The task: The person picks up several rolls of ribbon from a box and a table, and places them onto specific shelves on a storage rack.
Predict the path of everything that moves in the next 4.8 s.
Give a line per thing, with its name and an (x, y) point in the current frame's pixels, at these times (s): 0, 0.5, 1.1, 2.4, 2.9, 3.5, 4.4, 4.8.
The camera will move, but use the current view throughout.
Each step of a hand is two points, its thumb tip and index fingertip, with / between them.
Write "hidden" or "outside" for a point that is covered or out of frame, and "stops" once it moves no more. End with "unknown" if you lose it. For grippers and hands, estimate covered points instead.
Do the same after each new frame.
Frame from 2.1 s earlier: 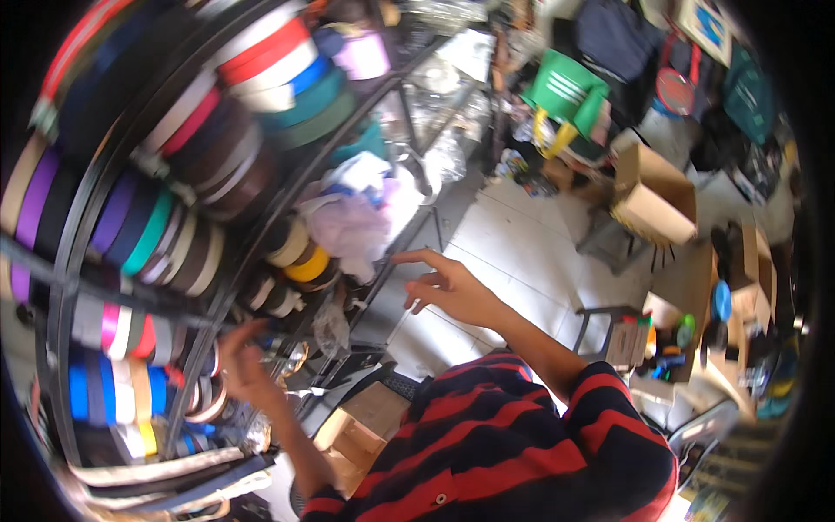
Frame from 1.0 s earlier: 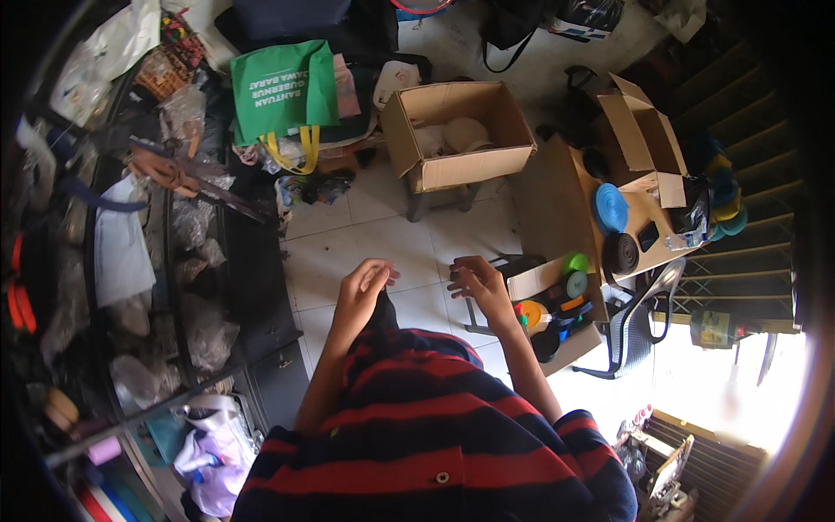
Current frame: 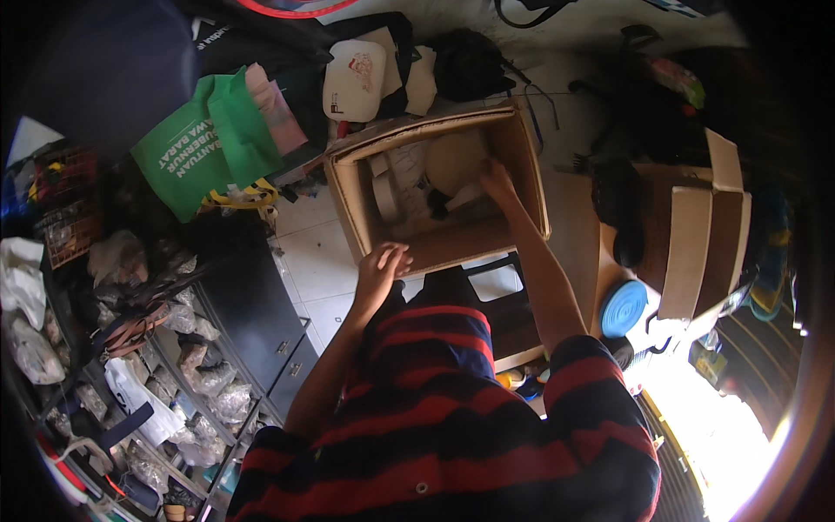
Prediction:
small light grey ribbon roll: (466, 196) (466, 196) hidden (483, 198) (479, 183) (436, 260) (392, 235) (318, 284)
large beige ribbon roll: (455, 162) (456, 182) (449, 173) (396, 180) (403, 176) (435, 167) stops
left hand: (398, 248)/(405, 250) (439, 174)/(419, 165) (424, 177)/(405, 171) (411, 171)/(389, 165) (426, 170)/(402, 156) (410, 265)/(409, 241) (324, 245)/(334, 226) (259, 326)/(277, 303)
right hand: (476, 169)/(484, 159) (469, 173)/(486, 157) (472, 172)/(483, 159) (488, 211)/(500, 196) (485, 202)/(495, 181) (458, 266)/(461, 233) (409, 231)/(410, 202) (323, 299)/(314, 248)

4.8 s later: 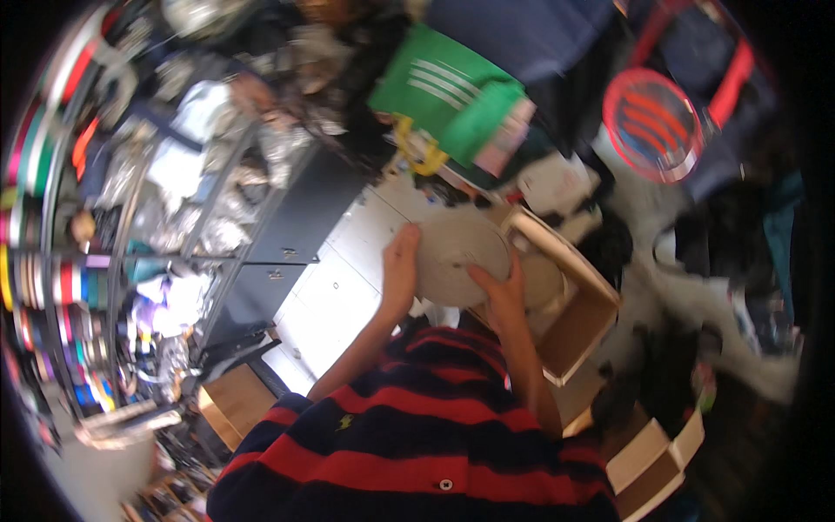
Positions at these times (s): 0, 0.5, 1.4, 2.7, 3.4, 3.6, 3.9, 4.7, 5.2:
small light grey ribbon roll: (459, 257) (279, 282) (195, 349) (67, 409) (53, 359) (52, 354) (55, 367) hidden hidden
left hand: (412, 229)/(429, 233) (240, 320)/(238, 306) (187, 373)/(179, 377) (71, 420)/(69, 413) (52, 377)/(55, 371) (51, 372)/(53, 363) (54, 380)/(50, 374) (124, 390)/(125, 367) (206, 377)/(203, 380)
right hand: (471, 269)/(490, 240) (273, 298)/(288, 264) (194, 351)/(191, 336) (154, 393)/(156, 392) (170, 394)/(173, 392) (174, 397)/(177, 394) (178, 394)/(181, 391) (169, 371)/(170, 361) (271, 402)/(270, 409)

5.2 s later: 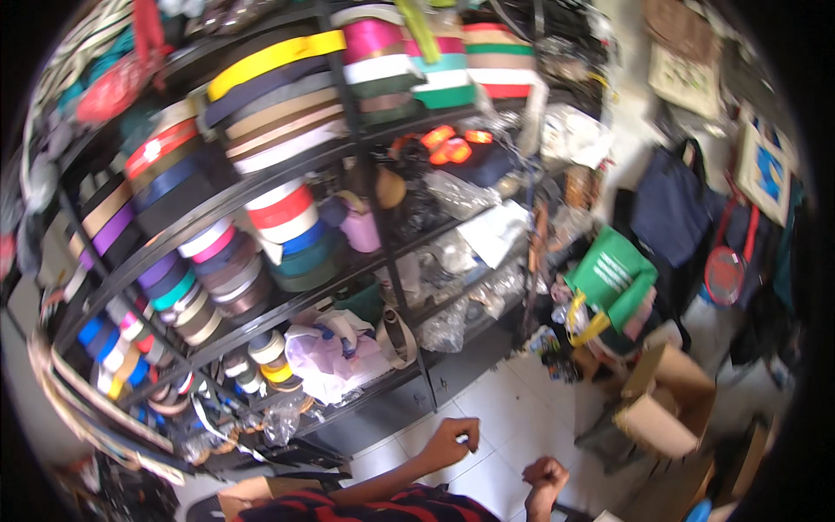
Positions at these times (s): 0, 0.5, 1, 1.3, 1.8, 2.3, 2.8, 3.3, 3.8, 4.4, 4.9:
large beige ribbon roll: hidden hidden (660, 405) (660, 405) (660, 405) (637, 419) (677, 382) (723, 363) (698, 433) outside outside
left hand: (464, 445)/(470, 445) (552, 395)/(551, 392) (591, 340)/(587, 339) (629, 345)/(626, 349) (669, 373)/(667, 378) (663, 369)/(659, 376) (681, 360)/(678, 362) (724, 357)/(732, 356) (717, 424)/(714, 436) outside outside
right hand: (533, 478)/(543, 480) (594, 411)/(578, 416) (631, 410)/(629, 394) (658, 407)/(645, 405) (661, 419)/(656, 424) (639, 426)/(634, 443) (675, 394)/(678, 401) (717, 377)/(723, 389) (676, 453)/(673, 469) (505, 503)/(470, 511) outside

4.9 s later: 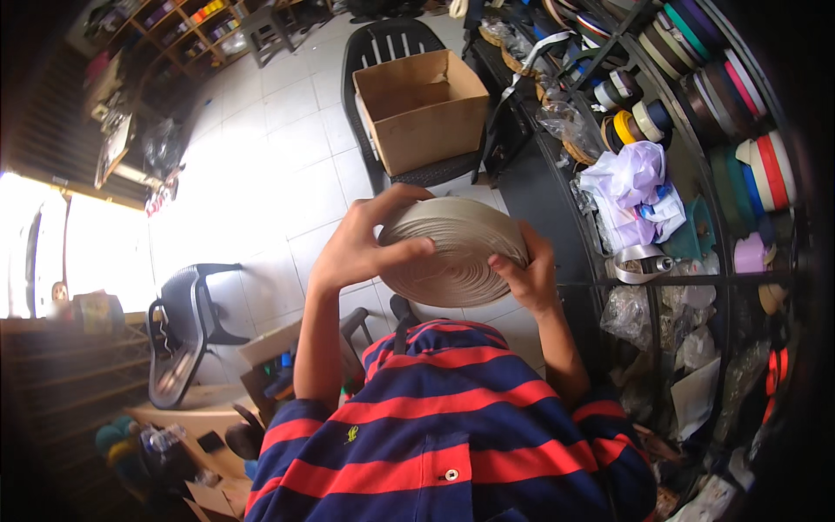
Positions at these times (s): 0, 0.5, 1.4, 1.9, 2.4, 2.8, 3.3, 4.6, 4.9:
large beige ribbon roll: (453, 252) (470, 172) (545, 57) (561, 2) outside hidden hidden hidden hidden
left hand: (428, 236)/(423, 201) (418, 146)/(423, 145) (505, 23)/(512, 34) outside outside unknown
right hand: (486, 257)/(496, 232) (496, 192)/(510, 181) (578, 81)/(583, 82) (589, 14)/(619, 18) unknown

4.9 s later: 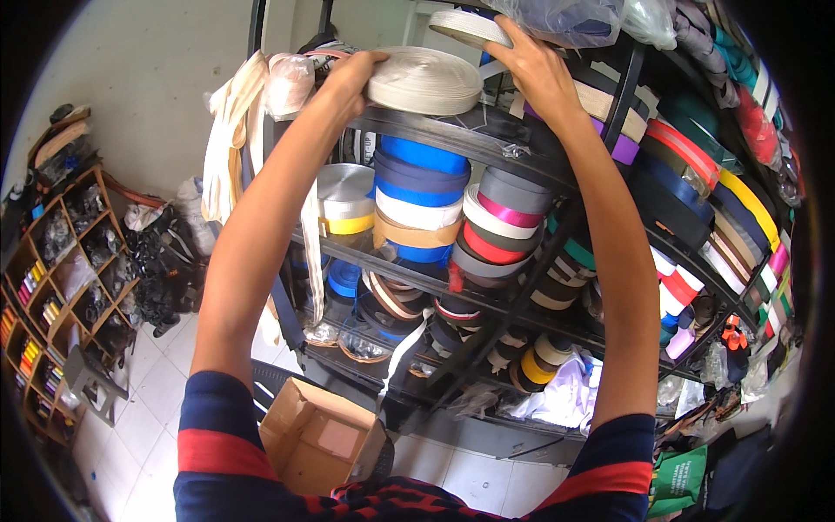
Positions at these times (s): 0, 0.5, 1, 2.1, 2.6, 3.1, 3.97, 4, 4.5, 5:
small light grey ribbon roll: (471, 29) (476, 69) (474, 72) (501, 87) stops
large beige ribbon roll: (421, 80) (468, 95) stops
left hand: (385, 55)/(388, 59) (422, 52)/(419, 67) (415, 37)/(421, 60) (492, 385)/(486, 385) outside outside outside outside outside outside
right hand: (516, 62)/(490, 44) (502, 95)/(497, 87) (479, 100)/(489, 89) (554, 463)/(560, 453) outside outside outside outside outside unknown

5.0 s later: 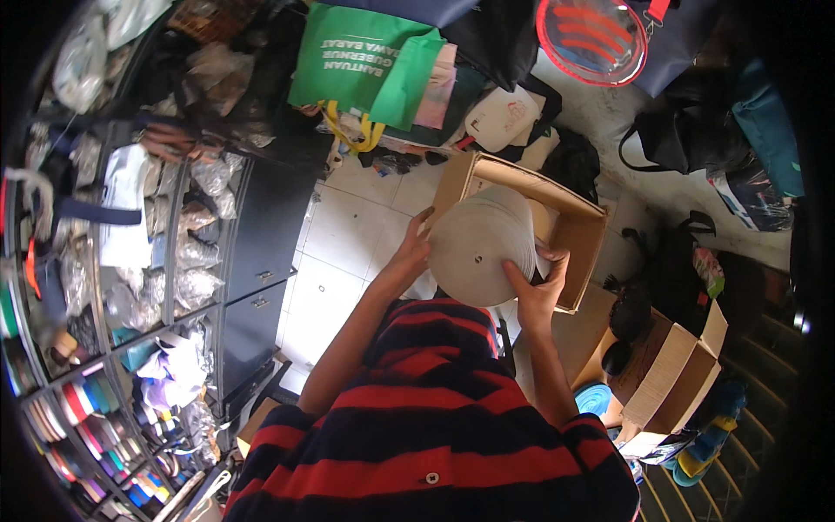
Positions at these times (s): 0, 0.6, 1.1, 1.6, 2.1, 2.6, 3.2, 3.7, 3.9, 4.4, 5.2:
wide grey ribbon roll: (481, 248) (227, 349) (183, 402) (195, 396) (200, 399) (183, 399) (178, 453) (190, 498) (191, 498) (178, 503) (113, 514)
left hand: (431, 247)/(434, 217) (221, 350)/(214, 315) (170, 413)/(154, 395) (171, 410)/(164, 386) (184, 413)/(187, 386) (172, 412)/(176, 401) (171, 466)/(166, 457) (197, 506)/(194, 510) (196, 508)/(197, 509) (185, 512)/(186, 508) outside/(112, 518)
right hand: (508, 263)/(539, 253) (251, 337)/(254, 321) (229, 345)/(223, 343) (255, 372)/(255, 374) (223, 395)/(226, 387) (185, 368)/(189, 361) (156, 428)/(146, 417) (166, 480)/(168, 476) (171, 486)/(171, 481) (166, 496)/(156, 492) (108, 518)/(105, 511)

